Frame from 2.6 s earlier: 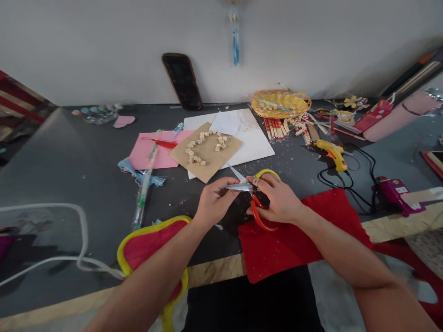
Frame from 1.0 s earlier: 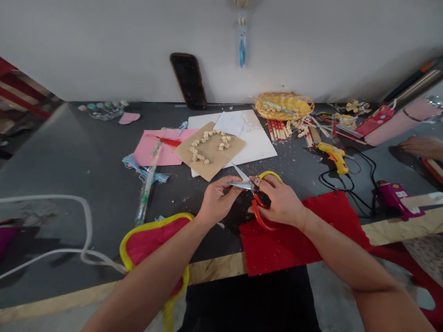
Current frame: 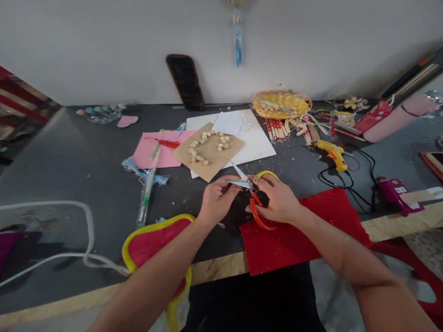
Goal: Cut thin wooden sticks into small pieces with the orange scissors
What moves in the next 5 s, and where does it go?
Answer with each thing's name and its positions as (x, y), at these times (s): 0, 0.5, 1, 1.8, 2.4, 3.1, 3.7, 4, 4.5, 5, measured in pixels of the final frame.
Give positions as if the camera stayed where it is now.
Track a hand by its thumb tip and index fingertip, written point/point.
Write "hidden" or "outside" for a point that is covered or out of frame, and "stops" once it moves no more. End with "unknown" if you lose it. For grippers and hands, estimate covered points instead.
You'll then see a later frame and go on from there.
left hand: (244, 183)/(243, 183) (241, 185)/(244, 185) (242, 188)/(244, 191) (243, 185)/(244, 185) (244, 188)/(244, 194) (245, 189)/(245, 191) (246, 189)/(245, 190) (246, 187)/(244, 185) (245, 189)/(245, 190) (244, 190)/(244, 192)

